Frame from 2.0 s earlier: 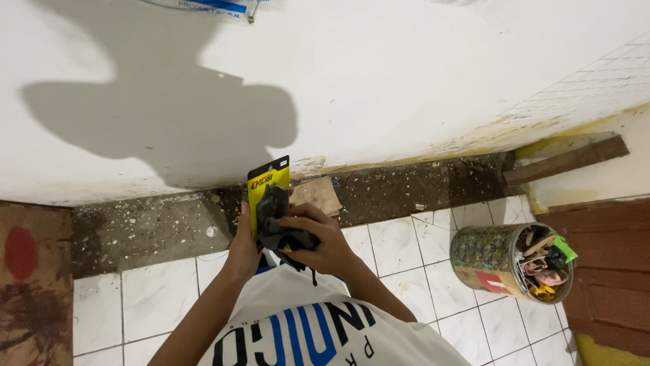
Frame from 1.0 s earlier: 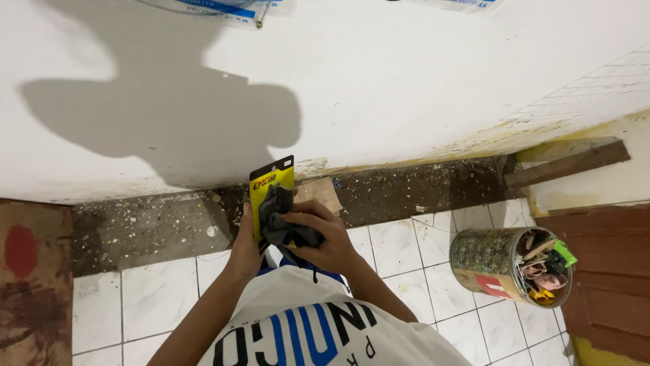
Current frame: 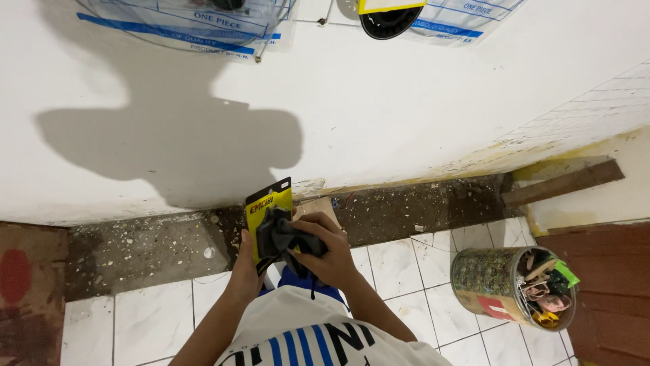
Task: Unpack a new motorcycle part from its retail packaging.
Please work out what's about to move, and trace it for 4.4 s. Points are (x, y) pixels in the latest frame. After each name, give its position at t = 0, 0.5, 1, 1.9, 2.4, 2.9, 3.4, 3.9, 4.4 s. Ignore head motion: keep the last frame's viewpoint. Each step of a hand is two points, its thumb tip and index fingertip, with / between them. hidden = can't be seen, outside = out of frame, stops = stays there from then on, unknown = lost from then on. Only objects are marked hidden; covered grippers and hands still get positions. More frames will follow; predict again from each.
yellow blister pack with motorcycle part: (267, 222) (271, 223) (276, 217) (268, 211) (271, 213) (267, 213) (267, 209) stops
dark gray cloth: (294, 240) (299, 236) (306, 232) (301, 223) (296, 227) (297, 224) (304, 215) (300, 219) (293, 240)
left hand: (243, 227)/(266, 221) (249, 233)/(276, 225) (250, 220)/(279, 214) (242, 216)/(265, 208) (246, 218)/(271, 211) (241, 218)/(271, 208) (237, 214)/(268, 208) (234, 210)/(266, 197) (238, 216)/(265, 208)
right hand: (291, 250)/(292, 225) (298, 246)/(298, 217) (299, 233)/(303, 206) (294, 228)/(300, 205) (291, 235)/(293, 211) (293, 233)/(294, 207) (298, 223)/(299, 199) (295, 225)/(296, 202) (288, 245)/(287, 219)

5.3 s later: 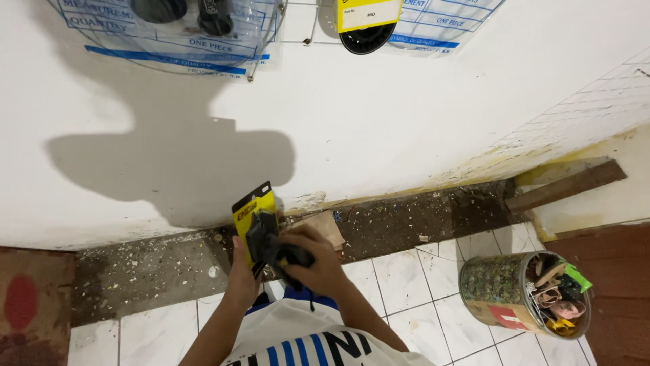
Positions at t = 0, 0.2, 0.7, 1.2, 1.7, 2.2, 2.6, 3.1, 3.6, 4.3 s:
dark gray cloth: (286, 255) (289, 248) (295, 239) (297, 242) (297, 243) (293, 257) (294, 248) (293, 255) (294, 257) (296, 244)
left hand: (237, 240)/(265, 228) (246, 242)/(274, 233) (240, 235)/(268, 228) (237, 226)/(261, 226) (232, 237)/(257, 227) (233, 244)/(261, 235) (234, 247)/(262, 239) stops
right hand: (287, 266)/(280, 238) (288, 259)/(285, 230) (289, 248)/(290, 226) (290, 252)/(290, 228) (293, 250)/(294, 228) (291, 266)/(285, 237) (290, 256)/(290, 228) (290, 263)/(287, 236) (291, 267)/(286, 239) (294, 256)/(290, 227)

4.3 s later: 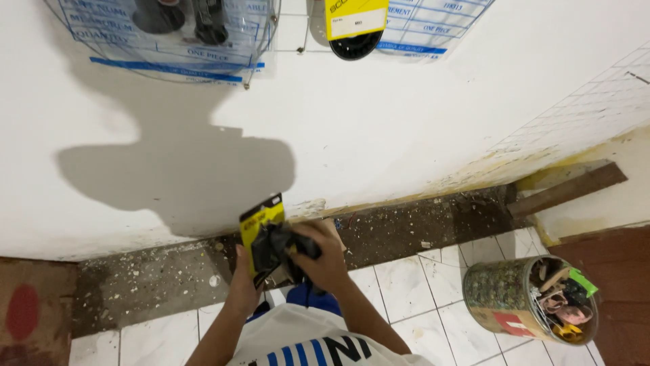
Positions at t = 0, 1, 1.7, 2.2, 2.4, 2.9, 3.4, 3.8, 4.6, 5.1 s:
dark gray cloth: (294, 247) (299, 244) (287, 258) (291, 254) (297, 247) (292, 253) (290, 260) (295, 254) (299, 250) (297, 246)
left hand: (238, 248)/(265, 241) (235, 238)/(256, 236) (245, 247)/(272, 239) (248, 249)/(270, 242) (235, 246)/(263, 235) (233, 242)/(260, 232) (237, 242)/(262, 236) (235, 241)/(258, 236) (227, 237)/(251, 234) (236, 241)/(263, 233)
right hand: (292, 259)/(288, 230) (291, 252)/(294, 230) (287, 270)/(282, 242) (285, 264)/(283, 239) (292, 257)/(290, 230) (288, 262)/(287, 234) (286, 268)/(285, 243) (289, 261)/(289, 235) (288, 256)/(291, 231) (290, 254)/(292, 230)

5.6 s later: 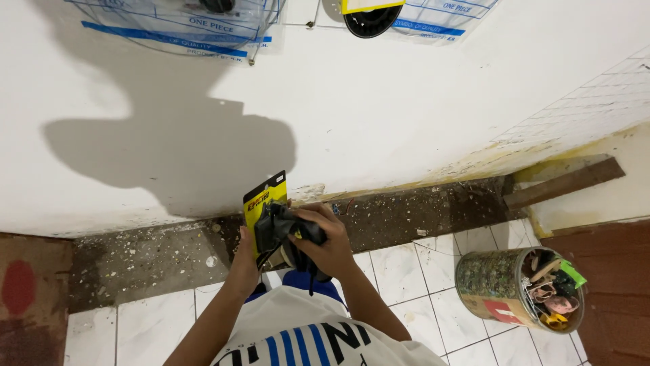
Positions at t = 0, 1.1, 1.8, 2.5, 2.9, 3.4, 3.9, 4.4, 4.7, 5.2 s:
dark gray cloth: (297, 230) (287, 246) (301, 229) (288, 243) (291, 241) (288, 240) (295, 239) (294, 243) (294, 243) (288, 247)
left hand: (241, 221)/(263, 215) (236, 216)/(264, 212) (241, 222)/(263, 219) (239, 221)/(255, 220) (251, 231)/(277, 226) (249, 230)/(275, 224) (253, 233)/(280, 226) (256, 224)/(271, 219) (242, 225)/(263, 223) (240, 216)/(259, 218)
right hand: (288, 237)/(293, 213) (283, 256)/(283, 228) (291, 235)/(296, 212) (285, 253)/(288, 227) (288, 254)/(286, 227) (285, 253)/(284, 226) (289, 246)/(292, 220) (286, 247)/(291, 222) (286, 250)/(290, 226) (282, 254)/(284, 228)

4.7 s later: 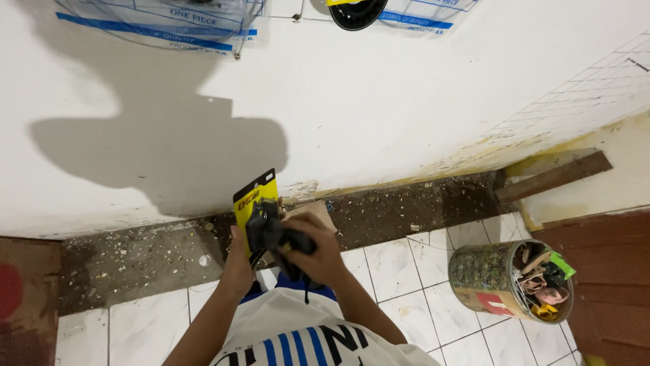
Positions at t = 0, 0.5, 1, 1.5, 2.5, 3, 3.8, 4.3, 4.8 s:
left hand: (234, 225)/(256, 223) (231, 216)/(252, 218) (227, 217)/(249, 216) (228, 216)/(248, 217) (230, 216)/(254, 219) (230, 217)/(252, 223) (229, 211)/(253, 218) (229, 216)/(259, 218) (237, 216)/(258, 216)

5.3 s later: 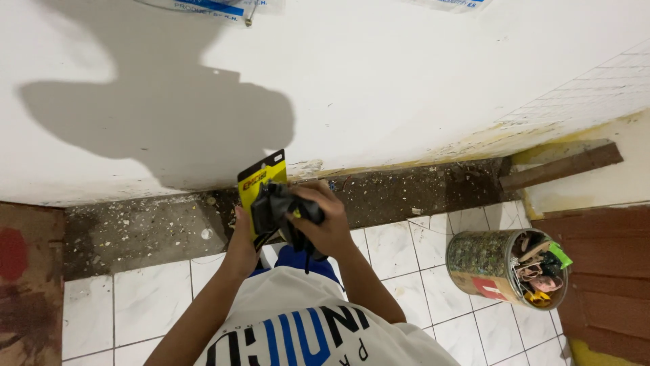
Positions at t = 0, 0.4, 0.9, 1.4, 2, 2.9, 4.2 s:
yellow blister pack with motorcycle part: (263, 197) (265, 197) (259, 198) (257, 197) (257, 191) (264, 194) (277, 201)
dark gray cloth: (294, 211) (290, 218) (294, 213) (298, 214) (288, 231) (285, 226) (304, 236)
left hand: (236, 197)/(262, 195) (236, 198)/(267, 195) (232, 196)/(258, 198) (225, 200)/(251, 200) (226, 204)/(254, 194) (243, 188)/(253, 192) (247, 211)/(266, 198)
right hand: (286, 218)/(290, 195) (281, 226)/(285, 201) (283, 218)/(289, 195) (287, 220)/(291, 197) (283, 235)/(285, 210) (280, 237)/(281, 212) (302, 226)/(299, 204)

